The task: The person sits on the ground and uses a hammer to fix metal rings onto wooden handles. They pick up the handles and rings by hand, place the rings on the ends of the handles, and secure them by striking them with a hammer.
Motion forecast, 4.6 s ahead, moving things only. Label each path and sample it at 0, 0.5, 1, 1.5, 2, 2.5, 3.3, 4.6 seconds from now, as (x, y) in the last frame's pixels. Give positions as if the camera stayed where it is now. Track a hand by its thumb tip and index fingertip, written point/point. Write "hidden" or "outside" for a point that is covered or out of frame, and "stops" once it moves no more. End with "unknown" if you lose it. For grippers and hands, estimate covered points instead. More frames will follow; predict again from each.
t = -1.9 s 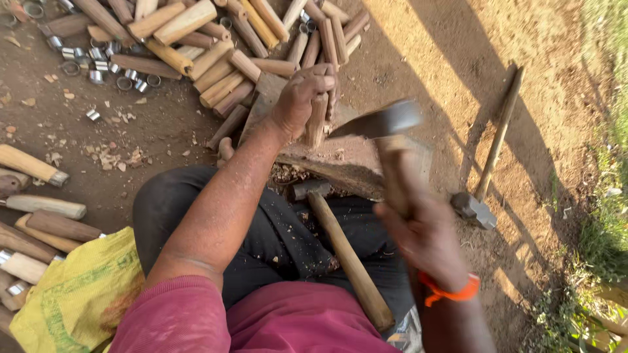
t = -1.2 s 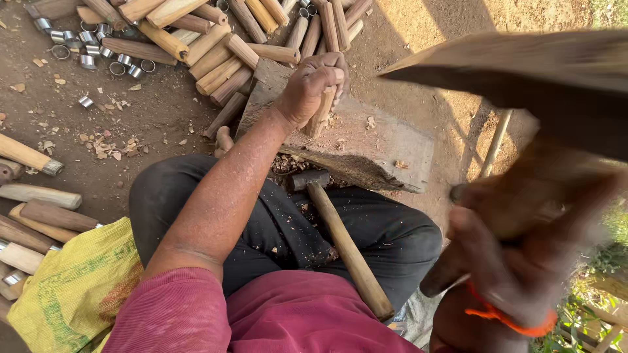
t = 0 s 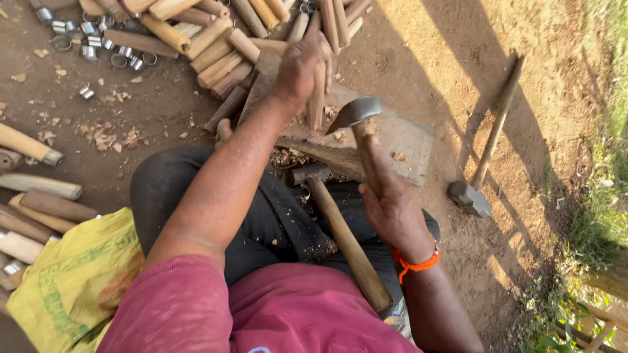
adze with long wooden handle: (371, 157) (419, 155) (430, 154) (413, 157) (414, 151) (396, 162) (429, 164) (373, 162)
short wooden handle: (316, 96) (317, 101) (316, 103) (321, 96) (318, 99) (321, 100) (325, 108) (322, 109)
left hand: (323, 49)/(326, 63) (330, 66)/(332, 76) (332, 67)/(330, 78) (336, 67)/(331, 79) (332, 67)/(330, 77) (331, 56)/(333, 68) (338, 80)/(334, 89) (337, 75)/(337, 86)
right hand: (361, 189)/(373, 138) (394, 200)/(433, 143) (395, 199)/(441, 143) (389, 207)/(422, 151) (389, 198)/(428, 139) (386, 197)/(408, 152) (401, 206)/(450, 146) (364, 199)/(382, 146)

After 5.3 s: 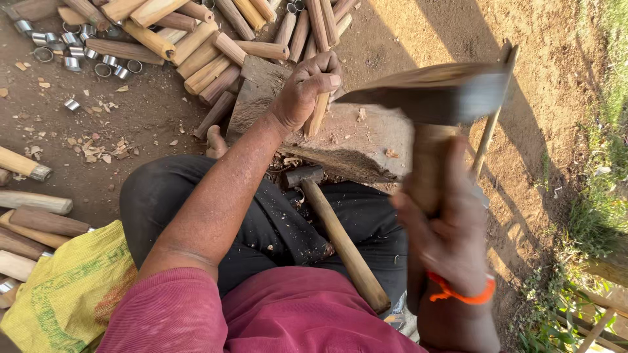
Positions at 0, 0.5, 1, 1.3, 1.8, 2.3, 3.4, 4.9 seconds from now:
adze with long wooden handle: (432, 157) (385, 154) (371, 160) (404, 150) (367, 152) (345, 153) (401, 141) (366, 155)
short wooden handle: (318, 110) (316, 109) (310, 111) (311, 110) (315, 103) (310, 101) (305, 109) (310, 105)
left hand: (335, 80)/(329, 86) (331, 77)/(327, 82) (325, 72)/(321, 86) (325, 77)/(322, 88) (328, 72)/(324, 83) (323, 67)/(320, 78) (326, 77)/(315, 89) (314, 54)/(321, 79)
right hand: (392, 199)/(433, 143) (364, 196)/(387, 140) (361, 198)/(382, 141) (380, 194)/(418, 135) (353, 192)/(361, 134) (348, 191)/(361, 130) (376, 183)/(420, 114) (361, 198)/(374, 143)

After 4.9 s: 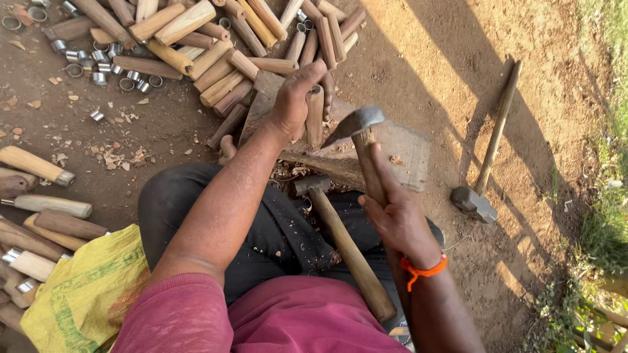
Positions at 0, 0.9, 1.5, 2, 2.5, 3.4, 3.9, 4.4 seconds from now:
adze with long wooden handle: (370, 165) (350, 165) (378, 159) (366, 169) (359, 162) (386, 160) (355, 168) (359, 171)
left hand: (319, 69)/(326, 91) (325, 87)/(323, 96) (317, 75)/(320, 83) (311, 70)/(319, 89) (328, 88)/(322, 102) (333, 87)/(325, 103) (326, 80)/(324, 94) (330, 76)/(325, 84)
right hand: (366, 207)/(378, 153) (352, 198)/(365, 147) (366, 203)/(384, 145) (362, 203)/(378, 152) (364, 200)/(373, 142) (379, 205)/(415, 149) (352, 209)/(367, 145) (354, 200)/(365, 148)

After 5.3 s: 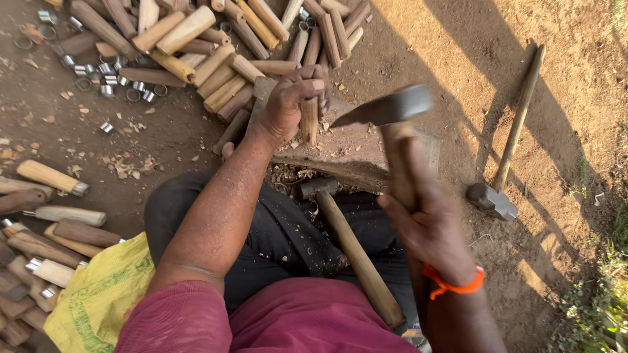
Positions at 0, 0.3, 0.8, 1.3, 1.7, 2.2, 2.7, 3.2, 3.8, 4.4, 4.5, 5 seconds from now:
adze with long wooden handle: (400, 162) (354, 162) (351, 164) (358, 164) (349, 163) (378, 165) (365, 153) (356, 158) (385, 160) (398, 159) (361, 159) (358, 160)
short wooden handle: (310, 118) (312, 112) (314, 114) (313, 114) (318, 110) (313, 110) (316, 114) (318, 112) (322, 114) stops
left hand: (320, 86)/(317, 98) (322, 84)/(321, 94) (328, 80)/(325, 87) (322, 75)/(323, 80) (324, 74)/(321, 81) (312, 60)/(318, 84) (324, 78)/(322, 92) (332, 81)/(329, 92) (335, 76)/(327, 87) (332, 71)/(318, 83) (332, 72)/(319, 85) (327, 67)/(319, 80)
right hand: (383, 204)/(411, 146) (360, 197)/(372, 135) (356, 200)/(363, 140) (356, 200)/(363, 144) (354, 198)/(359, 143) (365, 196)/(377, 140) (366, 191)/(378, 137) (363, 195)/(370, 139) (377, 202)/(394, 147) (377, 199)/(399, 146) (364, 198)/(373, 146) (360, 197)/(365, 140)

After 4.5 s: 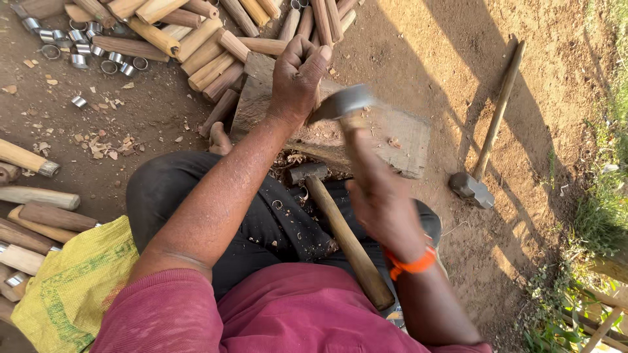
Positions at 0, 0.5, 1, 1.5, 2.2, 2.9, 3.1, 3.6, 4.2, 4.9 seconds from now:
adze with long wooden handle: (359, 147) (356, 148) (368, 153) (403, 154) (394, 149) (362, 157) (427, 174) (446, 191) (444, 180) (460, 176)
short wooden handle: (315, 101) (317, 104) (311, 97) (312, 106) (304, 100) (310, 101) (317, 91) (243, 65) (52, 67) (167, 35)
left hand: (331, 56)/(315, 68) (324, 50)/(315, 62) (312, 43)/(319, 69) (326, 67)/(320, 81) (314, 54)/(317, 70) (315, 51)/(317, 66) (326, 65)/(315, 36) (203, 3)/(217, 7) (73, 81)/(36, 60) (187, 68)/(161, 25)
right hand: (359, 186)/(374, 133) (355, 186)/(367, 127) (360, 187)/(373, 131) (373, 189)/(405, 130) (377, 189)/(403, 131) (355, 192)/(366, 133) (400, 195)/(425, 145) (411, 189)/(455, 148) (411, 193)/(454, 157) (414, 186)/(441, 149)

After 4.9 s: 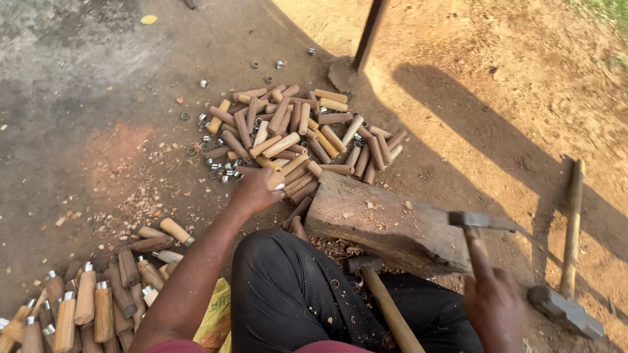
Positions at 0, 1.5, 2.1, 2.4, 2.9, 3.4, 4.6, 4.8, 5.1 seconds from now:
adze with long wooden handle: (478, 255) (446, 266) stops
short wooden handle: (275, 181) (342, 182) (345, 190) (346, 190) (345, 171) (344, 173) (500, 333) stops
small hammer with wooden handle: (387, 309) (550, 319) outside (402, 220) outside (404, 253) (471, 338) stops
left hand: (283, 197)/(273, 178) (353, 197)/(344, 181) (350, 202)/(347, 182) (345, 194)/(345, 181) (353, 186)/(353, 169) (349, 173)/(347, 162) (418, 148)/(401, 107) (414, 149)/(396, 111) (406, 145)/(385, 109)
right hand: (462, 280)/(473, 242) outside/(588, 315) outside/(614, 330) (404, 257)/(416, 215) (529, 280)/(613, 245) (392, 268)/(403, 214) (523, 331)/(545, 305) (522, 347)/(537, 318) outside/(542, 332)

